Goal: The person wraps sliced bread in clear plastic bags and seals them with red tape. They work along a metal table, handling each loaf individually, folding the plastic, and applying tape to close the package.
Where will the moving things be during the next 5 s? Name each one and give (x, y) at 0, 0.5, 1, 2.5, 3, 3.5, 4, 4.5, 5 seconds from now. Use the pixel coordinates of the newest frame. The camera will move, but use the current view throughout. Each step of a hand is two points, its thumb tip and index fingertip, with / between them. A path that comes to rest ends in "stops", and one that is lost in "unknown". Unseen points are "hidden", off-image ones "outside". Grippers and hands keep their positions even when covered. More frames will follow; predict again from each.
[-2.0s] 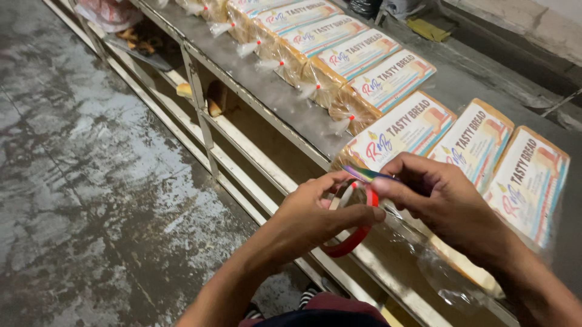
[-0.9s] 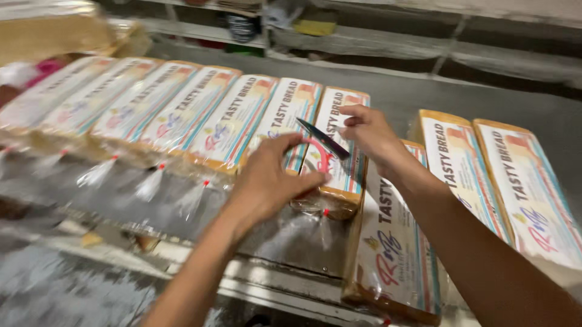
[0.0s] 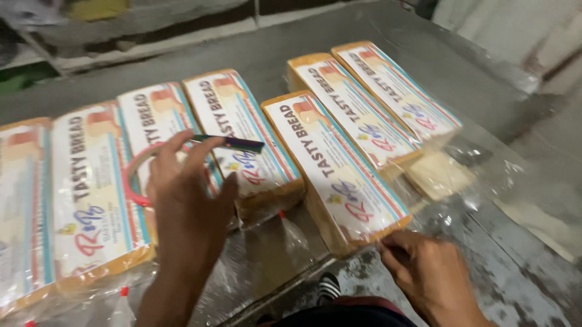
red tape roll: (156, 174) (159, 153) stops
bagged sliced bread loaf: (335, 169) (278, 96) stops
bagged sliced bread loaf: (353, 113) (353, 113) (339, 107) (323, 119) (331, 117) (327, 121) (330, 117) (328, 111) (330, 108)
left hand: (234, 181)/(217, 141) (321, 181)/(322, 148) (373, 190)/(422, 169) (365, 212)/(384, 208) (376, 207)/(381, 210) (363, 220)/(367, 209) (360, 216)/(387, 208) (348, 214)/(378, 203) (350, 217)/(384, 202)
right hand: (380, 250)/(383, 239) (425, 189)/(431, 181) (430, 208)/(435, 205) (402, 232)/(406, 228) (394, 232)/(398, 226) (363, 226)/(389, 207) (403, 213)/(398, 236) (404, 232)/(395, 232) (385, 243)/(393, 226)

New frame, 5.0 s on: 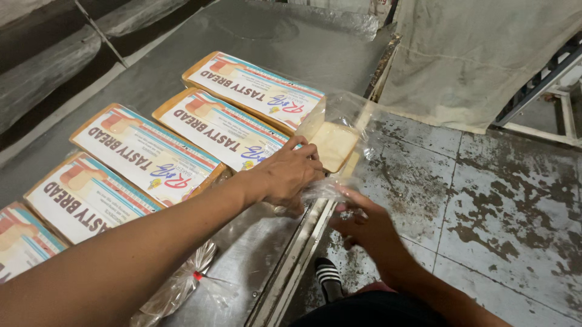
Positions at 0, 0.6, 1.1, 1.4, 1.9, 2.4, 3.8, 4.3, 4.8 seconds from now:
bagged sliced bread loaf: (223, 131) (227, 133) (229, 133) (234, 133) (231, 135) (231, 131) (235, 139) stops
left hand: (295, 216)/(316, 185) (299, 218)/(318, 188) (311, 206)/(324, 185) (311, 212)/(315, 186) (311, 208)/(325, 185) (317, 206)/(317, 189) (317, 195)/(313, 194) (314, 203)/(315, 197) (314, 200)/(310, 194)
right hand: (333, 222)/(335, 201) (332, 235)/(342, 203) (350, 222)/(362, 201) (327, 217)/(336, 176) (324, 195)/(338, 212) (331, 210)/(346, 180) (330, 210)/(334, 194) (328, 202)/(328, 212) (324, 205)/(328, 201)

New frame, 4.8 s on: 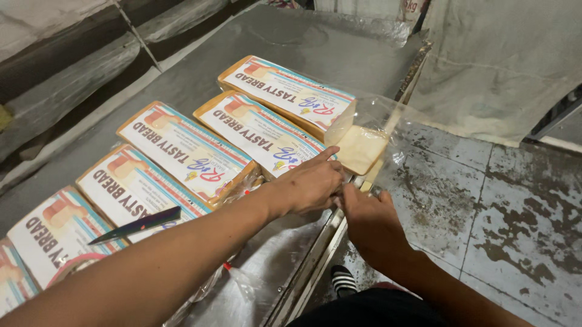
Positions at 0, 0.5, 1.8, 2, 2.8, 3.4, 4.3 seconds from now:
red tape roll: (80, 274) (80, 274) (80, 274) (80, 274) (105, 261) (379, 162) (404, 151)
bagged sliced bread loaf: (262, 136) (266, 136) (267, 147) (264, 146) (272, 151) (258, 155) (278, 133)
left hand: (333, 201)/(330, 194) (334, 201)/(335, 196) (337, 210)/(342, 205) (327, 200)/(333, 196) (305, 197)/(308, 196) (293, 203)/(283, 205) (316, 184)/(307, 194)
right hand: (344, 206)/(348, 202) (350, 199)/(350, 209) (325, 170)/(315, 159) (249, 160)/(234, 131) (98, 260)/(85, 256) (305, 129)/(287, 128) (321, 173)/(321, 170)

